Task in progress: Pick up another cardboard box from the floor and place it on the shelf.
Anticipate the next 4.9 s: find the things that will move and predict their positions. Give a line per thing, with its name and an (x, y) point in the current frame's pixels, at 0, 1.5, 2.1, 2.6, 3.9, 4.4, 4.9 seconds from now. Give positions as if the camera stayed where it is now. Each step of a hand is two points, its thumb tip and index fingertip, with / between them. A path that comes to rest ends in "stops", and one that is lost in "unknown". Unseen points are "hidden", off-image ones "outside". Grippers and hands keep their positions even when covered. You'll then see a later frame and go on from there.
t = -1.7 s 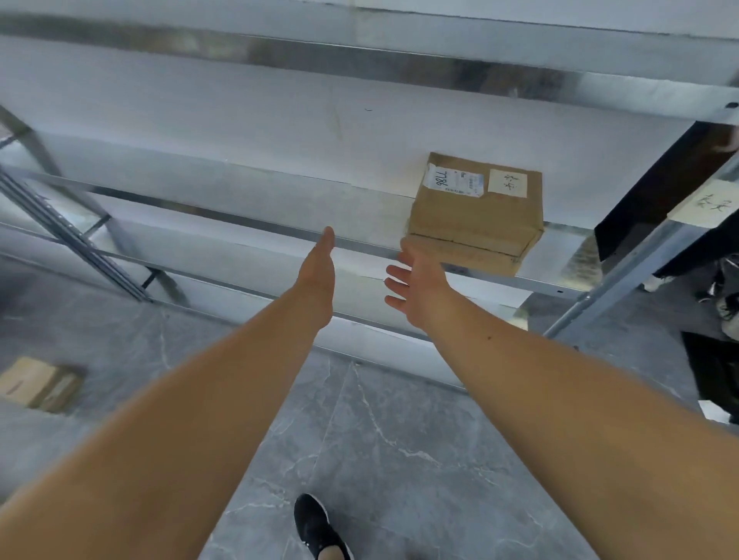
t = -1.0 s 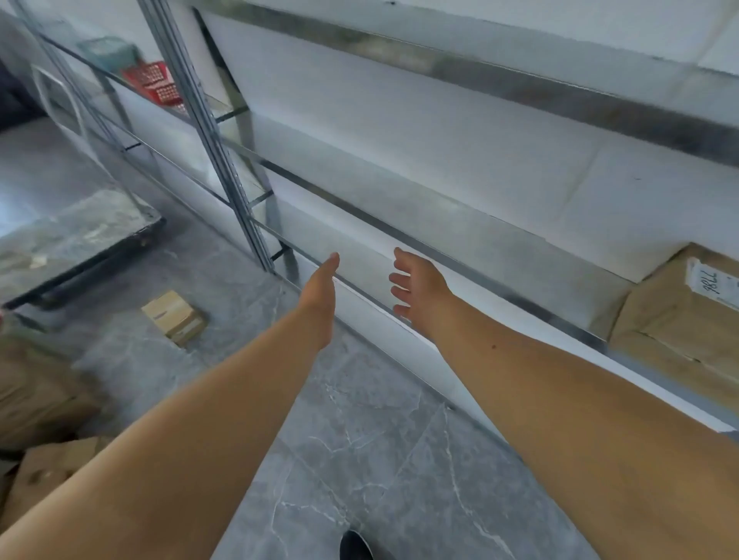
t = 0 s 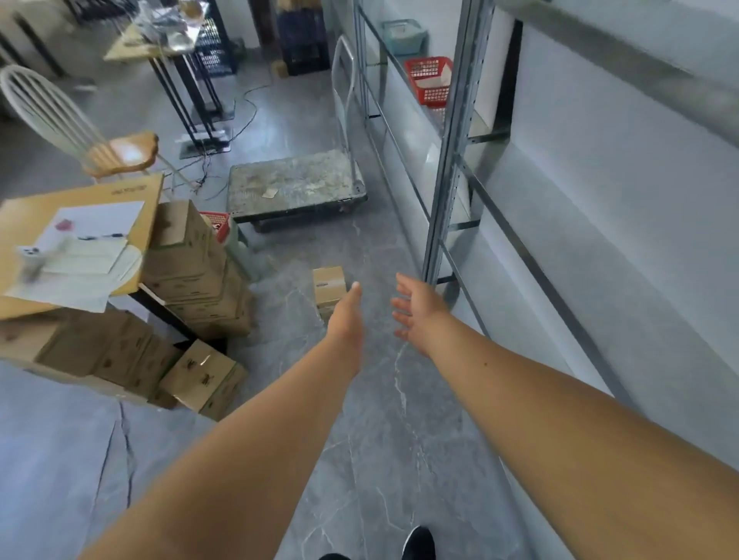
small cardboard box with white tape and a 济南 note: (329, 291) (329, 291) (329, 291) (329, 291) (331, 286) (321, 247) (301, 159)
left hand: (364, 278)/(367, 301) (301, 181)/(303, 197) (304, 220)/(309, 220) (308, 258)/(310, 268) (318, 277)/(315, 284) (307, 237)/(304, 242) (282, 150)/(279, 155)
right hand: (393, 278)/(392, 289) (342, 184)/(340, 191) (320, 215)/(321, 224) (327, 253)/(330, 262) (333, 277)/(338, 279) (326, 237)/(329, 239) (304, 146)/(310, 152)

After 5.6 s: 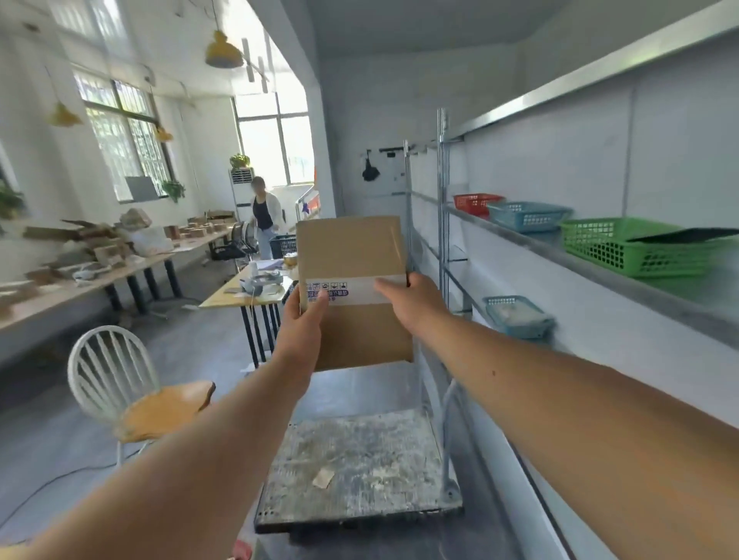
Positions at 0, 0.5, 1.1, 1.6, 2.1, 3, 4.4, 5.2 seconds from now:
small cardboard box with white tape and a 济南 note: (354, 293) (350, 161) (364, 60) (349, 64) (351, 71) (378, 61) (343, 128) (352, 62)
left hand: (326, 289)/(314, 282) (309, 135)/(291, 138) outside/(311, 42) outside/(302, 42) outside/(296, 53) outside/(299, 74) (282, 99)/outside outside/(264, 17)
right hand: (373, 279)/(379, 284) (376, 139)/(388, 147) (396, 26)/(421, 32) (384, 35)/(405, 27) outside/(415, 34) outside/(411, 34) (352, 95)/(361, 29) (427, 39)/(397, 49)

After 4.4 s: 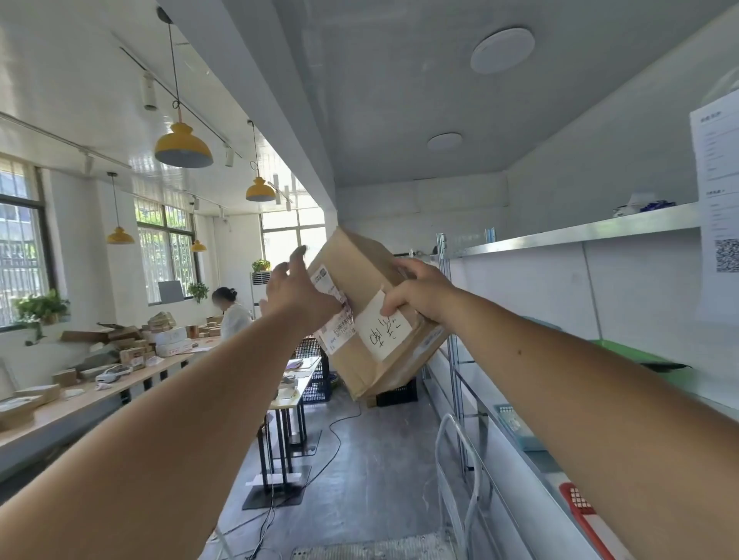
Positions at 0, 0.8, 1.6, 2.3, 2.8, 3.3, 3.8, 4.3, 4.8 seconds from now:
small cardboard box with white tape and a 济南 note: (372, 314) (378, 283) (333, 250) (331, 234) (362, 247) (358, 274) (361, 273) (366, 261) (378, 262)
left hand: (336, 304)/(301, 247) (326, 234)/(327, 258) (282, 240)/(272, 270) (282, 246)/(271, 288) (249, 234)/(250, 254) (283, 258)/(318, 281) (325, 270)/(337, 269) (326, 263)/(346, 265) (336, 261)/(355, 261)
right hand: (381, 311)/(383, 263) (423, 283)/(405, 280) (400, 237)/(385, 260) (354, 220)/(405, 260) (405, 233)/(414, 256) (397, 226)/(388, 242) (410, 217)/(378, 246) (412, 235)/(386, 252) (423, 246)/(394, 259)

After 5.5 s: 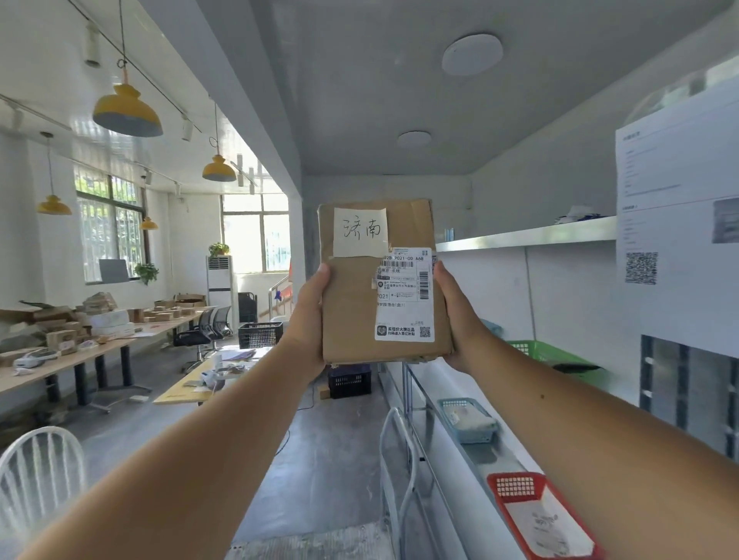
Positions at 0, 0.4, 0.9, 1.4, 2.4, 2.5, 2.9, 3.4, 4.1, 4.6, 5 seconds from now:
small cardboard box with white tape and a 济南 note: (382, 281) (434, 285) (565, 320) outside hidden hidden hidden hidden hidden hidden hidden
left hand: (329, 267)/(361, 279) (375, 270)/(409, 282) (481, 290)/(528, 301) outside unknown
right hand: (437, 270)/(404, 281) (493, 272)/(451, 286) (667, 314)/(603, 324) unknown

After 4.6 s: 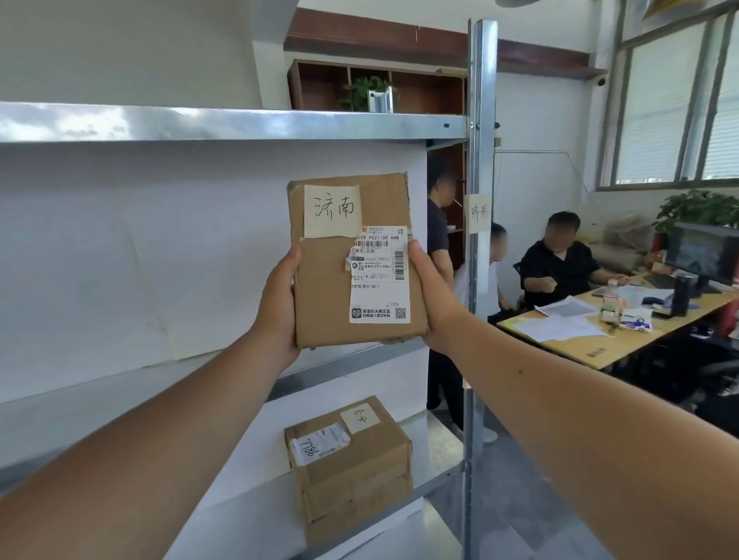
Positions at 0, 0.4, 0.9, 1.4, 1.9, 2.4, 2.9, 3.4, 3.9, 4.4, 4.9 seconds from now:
small cardboard box with white tape and a 济南 note: (356, 261) (387, 250) (426, 247) (426, 250) (420, 258) (420, 267) (407, 272) (383, 282) (389, 286) (379, 296) (369, 304)
left hand: (294, 248)/(327, 248) (338, 238)/(363, 238) (388, 242)/(399, 243) (388, 245)/(395, 245) (378, 252)/(387, 253) (378, 258)/(391, 261) (357, 261)/(370, 273) (312, 286)/(327, 289) (380, 286)/(334, 293) (366, 292)/(327, 294) (333, 319)/(303, 304)
right hand: (415, 255)/(411, 274) (439, 235)/(407, 257) (470, 229)/(438, 251) (468, 233)/(441, 249) (461, 243)/(435, 258) (462, 250)/(436, 264) (450, 255)/(422, 269) (423, 255)/(415, 293) (387, 263)/(396, 309) (351, 280)/(346, 316) (372, 316)/(367, 327)

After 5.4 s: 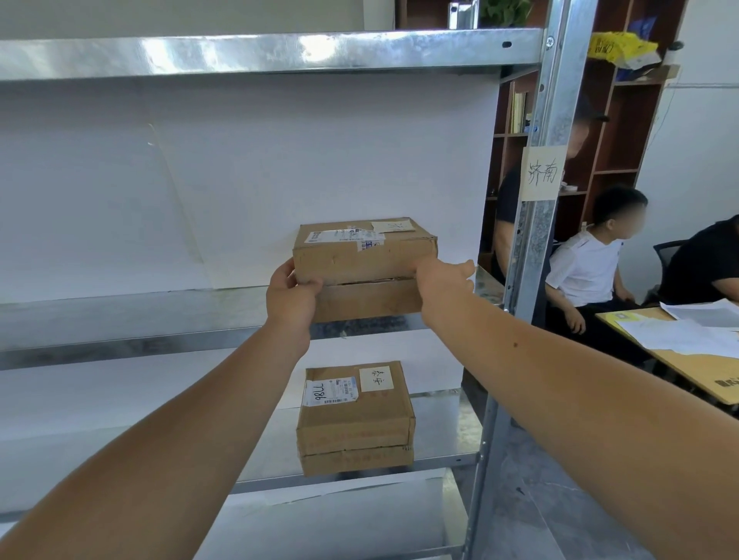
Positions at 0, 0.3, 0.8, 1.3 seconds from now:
right hand: (425, 263)/(474, 267) (405, 270)/(432, 262) (400, 264)/(412, 259) (399, 265)/(407, 257)

